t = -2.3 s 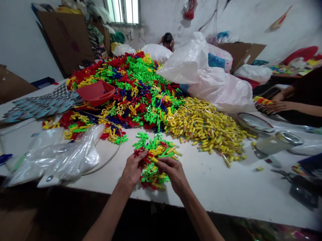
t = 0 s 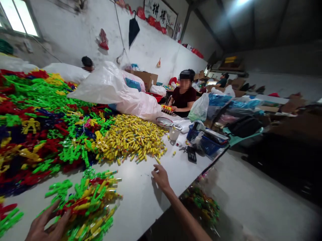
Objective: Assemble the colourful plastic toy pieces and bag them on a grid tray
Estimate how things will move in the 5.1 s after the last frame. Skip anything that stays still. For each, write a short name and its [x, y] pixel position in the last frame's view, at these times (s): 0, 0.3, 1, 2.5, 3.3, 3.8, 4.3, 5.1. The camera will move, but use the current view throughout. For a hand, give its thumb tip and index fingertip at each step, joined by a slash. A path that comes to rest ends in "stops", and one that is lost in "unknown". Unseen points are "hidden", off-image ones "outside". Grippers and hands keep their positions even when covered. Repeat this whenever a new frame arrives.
green plastic toy piece: [10, 220] [10, 220] [10, 220] [10, 220] hidden hidden [82, 202] [81, 212]
small yellow plastic tube: hidden hidden [136, 170] [72, 220] hidden hidden hidden hidden
small yellow plastic tube: hidden hidden hidden hidden hidden hidden [107, 177] [84, 210]
right hand: [153, 172]/[152, 166] [157, 161]/[155, 159] [138, 171]/[136, 170] [75, 221]/[81, 212] [111, 173]/[113, 172] [116, 165]/[115, 164] [101, 183]/[104, 177] [88, 207]/[91, 203]

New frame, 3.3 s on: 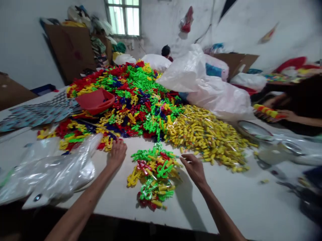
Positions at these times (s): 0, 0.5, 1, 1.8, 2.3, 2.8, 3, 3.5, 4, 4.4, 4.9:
green plastic toy piece: hidden hidden [160, 166] [160, 173] [154, 168] [150, 157] hidden hidden hidden hidden hidden
green plastic toy piece: hidden hidden hidden hidden hidden hidden [136, 151] [132, 154] [147, 161] [159, 169] [159, 170]
small yellow plastic tube: hidden hidden [182, 159] [167, 174] [160, 169] hidden hidden hidden hidden hidden hidden
small yellow plastic tube: hidden hidden hidden hidden hidden hidden hidden hidden [172, 161] [169, 170] [165, 172]
right hand: [181, 157]/[180, 157] [181, 152]/[179, 150] [178, 162]/[179, 159] [172, 174]/[171, 172] [163, 165]/[163, 160] [170, 158]/[168, 157] [182, 154]/[181, 154] [182, 151]/[183, 151] [177, 163]/[173, 161] [169, 171]/[165, 172] [170, 172]/[168, 173]

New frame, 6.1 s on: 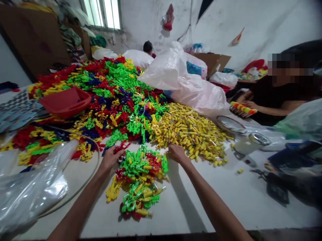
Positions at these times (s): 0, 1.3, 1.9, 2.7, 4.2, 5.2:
red plastic toy piece: [121, 148] [143, 182] [141, 171] [140, 179] [138, 179] [138, 182]
small yellow plastic tube: hidden [149, 181] [147, 171] [147, 179] [148, 176] [146, 180]
left hand: [125, 150]/[123, 150] [146, 187]/[146, 186] [144, 174]/[142, 175] [144, 183]/[143, 182] [143, 182]/[133, 187] [144, 181]/[141, 183]
right hand: [171, 152]/[169, 153] [152, 177]/[151, 179] [151, 167]/[151, 171] [150, 172]/[150, 177] [153, 171]/[152, 176] [149, 182]/[146, 181]

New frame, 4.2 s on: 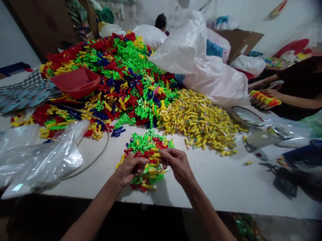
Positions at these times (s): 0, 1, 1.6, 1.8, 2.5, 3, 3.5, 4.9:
red plastic toy piece: [146, 157] [146, 160] [146, 162] [146, 159] [152, 133] stops
dark blue plastic toy piece: [118, 131] [118, 131] [118, 131] [118, 131] [123, 130] [146, 161] [147, 174] [142, 173]
small yellow plastic tube: [156, 155] [153, 159] [154, 164] [153, 160] hidden hidden hidden hidden
small yellow plastic tube: hidden hidden hidden hidden [187, 140] [159, 154] [155, 170] [150, 174]
left hand: [151, 161]/[141, 163] [151, 160]/[148, 161] [154, 165]/[146, 165] [156, 162]/[149, 161] [125, 132]/[124, 134] [151, 161]/[148, 161] [154, 176]/[149, 172] [152, 179]/[144, 175]
right hand: [161, 151]/[159, 156] [157, 161]/[154, 160] [159, 160]/[157, 163] [159, 156]/[158, 160] [189, 141]/[188, 143] [165, 153]/[164, 157] [158, 167]/[158, 170] [154, 172]/[150, 160]

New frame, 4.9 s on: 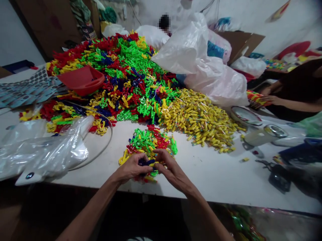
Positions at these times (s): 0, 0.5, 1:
small heap of assembled plastic toys: [148, 149] [149, 149] [147, 140]
dark blue plastic toy piece: [146, 162] [140, 168] [135, 146]
left hand: [154, 169]/[147, 166] [140, 168]/[141, 155] [134, 150]/[131, 132]
right hand: [156, 163]/[152, 153] [145, 176]/[146, 159] [141, 158]/[143, 143]

